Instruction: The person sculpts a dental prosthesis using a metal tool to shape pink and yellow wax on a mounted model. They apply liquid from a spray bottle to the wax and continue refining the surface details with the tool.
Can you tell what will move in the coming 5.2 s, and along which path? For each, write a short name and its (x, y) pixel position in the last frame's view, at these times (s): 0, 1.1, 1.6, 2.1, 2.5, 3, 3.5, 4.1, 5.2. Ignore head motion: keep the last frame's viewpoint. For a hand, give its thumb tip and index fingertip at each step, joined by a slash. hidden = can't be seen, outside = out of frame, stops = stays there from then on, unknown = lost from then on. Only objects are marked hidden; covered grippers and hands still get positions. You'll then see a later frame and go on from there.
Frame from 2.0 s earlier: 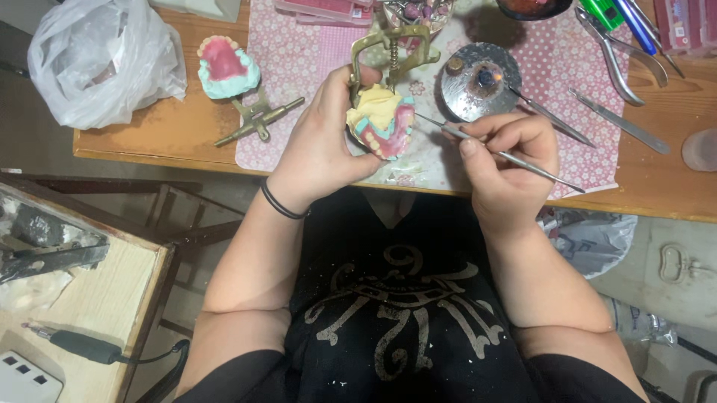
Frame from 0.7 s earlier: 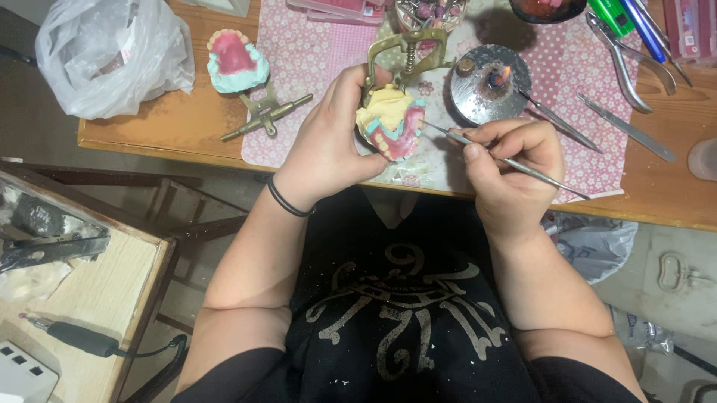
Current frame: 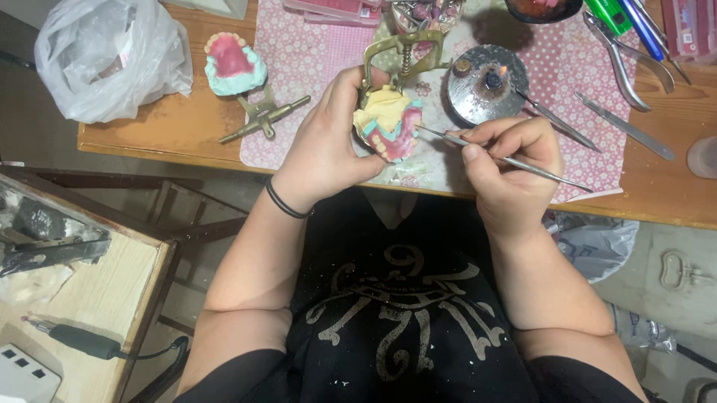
slim metal wax carver: (504, 159) (503, 162) (504, 165) (505, 160) (507, 163) (510, 157) (513, 155) outside outside
left hand: (379, 155)/(380, 84) (379, 156)/(381, 83) (381, 154)/(380, 83) (378, 156)/(380, 82) (383, 156)/(381, 83) (383, 155)/(381, 83) (380, 154)/(381, 82) (388, 150)/(376, 53) (393, 159)/(353, 42)
right hand: (470, 144)/(500, 155) (468, 146)/(500, 156) (465, 149)/(497, 161) (469, 145)/(503, 155) (468, 149)/(500, 159) (476, 141)/(507, 152) (478, 142)/(509, 150) outside outside

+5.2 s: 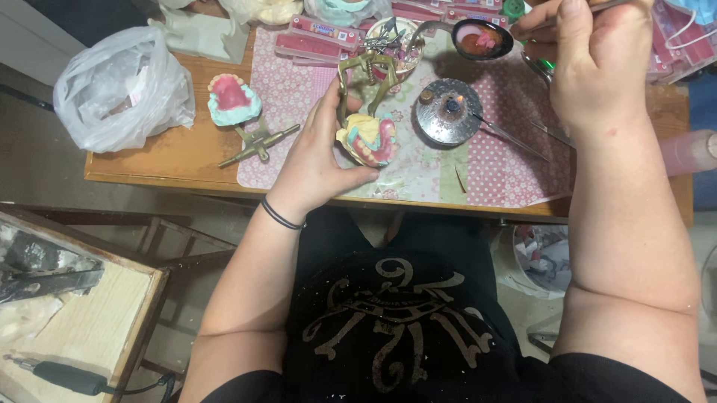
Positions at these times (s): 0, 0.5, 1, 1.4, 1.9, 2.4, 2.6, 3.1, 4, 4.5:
lower denture model on brass articulator frame: (366, 134) (365, 135) (359, 142) (353, 145) (350, 147) (349, 146) (345, 146) stops
upper denture model on brass hinge arm: (233, 101) (233, 101) (233, 101) (233, 101) (233, 101) (235, 97) (225, 106) (238, 135) (197, 109) (208, 105)
slim metal wax carver: (599, 8) (641, 13) (527, 93) (530, 99) stops
left hand: (374, 176)/(335, 79) (380, 179)/(337, 80) (340, 132)/(343, 111) (343, 139)/(322, 98) (248, 130)/(200, 94) (262, 122)/(194, 63) (248, 124)/(196, 85) (261, 153)/(201, 110) (226, 129)/(171, 93) (236, 128)/(179, 80)
right hand: outside/(524, 30) (610, 6)/(616, 0) (547, 111)/(543, 102) (511, 135)/(506, 136) (366, 190)/(384, 138) (367, 176)/(384, 119) (359, 177)/(378, 120) (351, 179)/(371, 123) (353, 183)/(377, 121) (350, 179)/(371, 112)

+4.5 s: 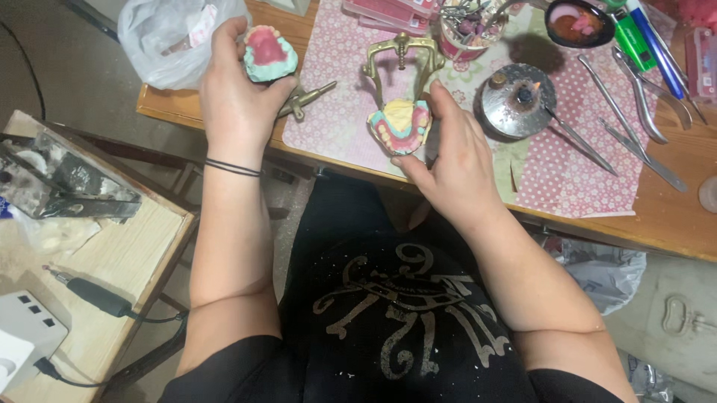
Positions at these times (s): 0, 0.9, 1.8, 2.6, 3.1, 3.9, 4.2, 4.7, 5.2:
lower denture model on brass articulator frame: (400, 121) (392, 133) (412, 185) (395, 79) (346, 92) stops
upper denture model on brass hinge arm: (268, 55) (246, 78) (350, 122) (378, 96) (424, 119) (469, 139) (466, 139) (461, 139) (459, 149)
translucent bottle of pink liquid with brass nozzle: (709, 194) (709, 194) (709, 194) (709, 194) (709, 194) (505, 182) (501, 186) (494, 188) (503, 181)
left hand: (292, 84)/(245, 23) (286, 96)/(226, 50) (369, 151)/(384, 89) (395, 160)/(374, 79) (443, 162)/(434, 100) (465, 186)/(475, 116) (464, 185)/(473, 112) (460, 186)/(470, 114) (453, 193)/(472, 116)
right hand: (399, 157)/(437, 89) (427, 92)/(422, 77) (435, 124)/(423, 140) (416, 82)/(428, 53) outside (494, 212)/(537, 159) (487, 211)/(528, 162) (486, 217)/(518, 165) (493, 211)/(522, 160)

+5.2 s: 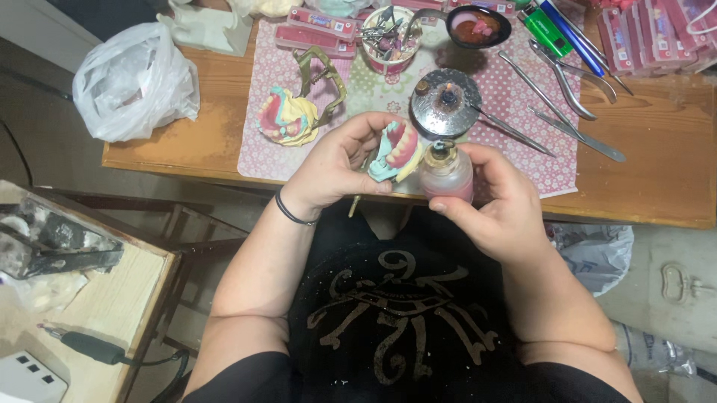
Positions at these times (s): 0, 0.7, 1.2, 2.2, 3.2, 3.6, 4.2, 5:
upper denture model on brass hinge arm: (395, 151) (391, 161) (386, 138) (391, 136) (395, 140) (395, 140) (395, 139) (396, 150)
metal wax spatula with dark tip: (514, 132) (514, 132) (514, 132) (528, 110) (521, 112) (519, 112) (519, 112) (473, 157)
translucent bottle of pink liquid with brass nozzle: (446, 175) (547, 145) (699, 124) (654, 129) stops
left hand: (396, 193)/(402, 119) (391, 201)/(399, 130) (404, 175)/(392, 109) (411, 169)/(394, 106) (408, 176)/(396, 111) (408, 176)/(396, 110) (407, 175)/(394, 110) (407, 179)/(401, 122)
right hand: (438, 203)/(455, 152) (520, 172)/(555, 118) (669, 133)/outside (506, 106)/(507, 92) (528, 101)/(516, 107) (526, 101)/(515, 106) (526, 100)/(515, 106) (502, 158)/(475, 154)

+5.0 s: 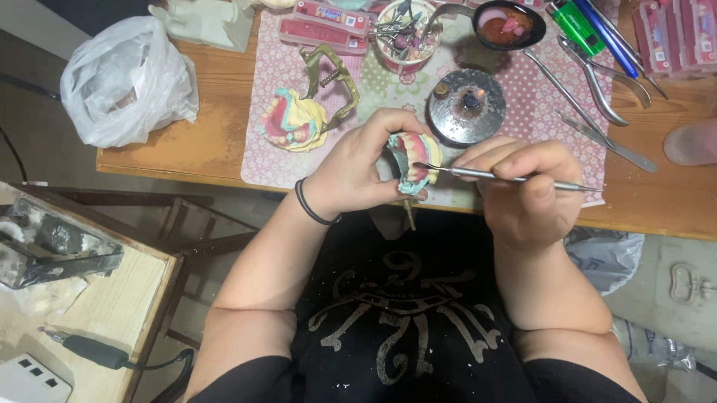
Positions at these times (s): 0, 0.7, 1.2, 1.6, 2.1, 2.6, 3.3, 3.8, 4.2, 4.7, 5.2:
metal wax spatula with dark tip: (504, 177) (503, 181) (496, 165) (598, 65) (568, 88) (489, 147) (479, 157) (473, 154) (480, 158) (488, 169) (496, 157)
left hand: (424, 193)/(419, 131) (425, 199)/(422, 135) (430, 203)/(419, 130) (429, 200)/(415, 126) (427, 202)/(413, 128) (424, 203)/(413, 126) (421, 214)/(416, 129) stops
right hand: (538, 181)/(505, 172) (525, 185)/(497, 182) (537, 160)/(493, 163) (625, 52)/(583, 52) (615, 83)/(576, 81) (516, 148)/(488, 141) (508, 147)/(479, 150) (508, 139)/(481, 145) (510, 150)/(485, 152) (515, 170)/(489, 164) (525, 153)/(500, 153)

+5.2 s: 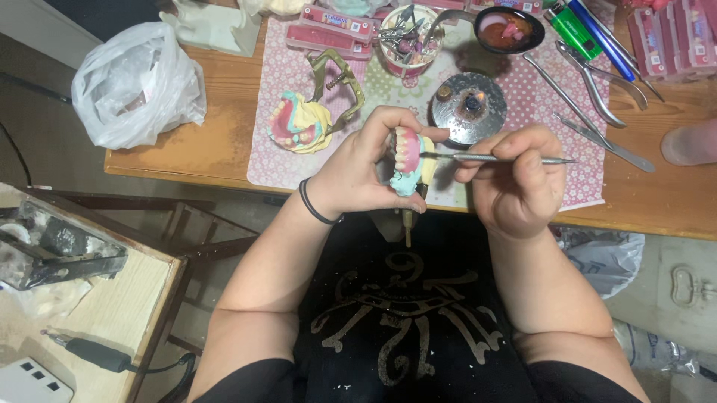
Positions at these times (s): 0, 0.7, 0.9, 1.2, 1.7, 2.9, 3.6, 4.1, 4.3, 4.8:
upper denture model on brass hinge arm: (411, 160) (403, 153) (401, 156) (399, 157) (410, 186) (407, 181) (384, 177) (143, 145) (125, 151) (136, 157)
metal wax spatula with dark tip: (496, 158) (603, 87) (607, 97) (571, 127) (556, 133) (589, 130) (604, 125) (516, 134) (502, 162) (502, 162)
left hand: (423, 214)/(419, 131) (420, 196)/(397, 122) (418, 180)/(393, 124) (417, 162)/(408, 137) (415, 159)/(413, 155) (422, 167)/(412, 150) (413, 180)/(382, 149) (197, 122)/(148, 118) (176, 134)/(138, 117) (185, 147)/(147, 120)
right hand: (525, 154)/(501, 154) (605, 78)/(595, 75) (618, 91)/(610, 86) (580, 114)/(564, 113) (582, 125)/(566, 126) (621, 116)/(585, 117) (589, 186)/(596, 93) (530, 140)/(529, 138) (420, 173)/(425, 157) (316, 115)/(327, 107)

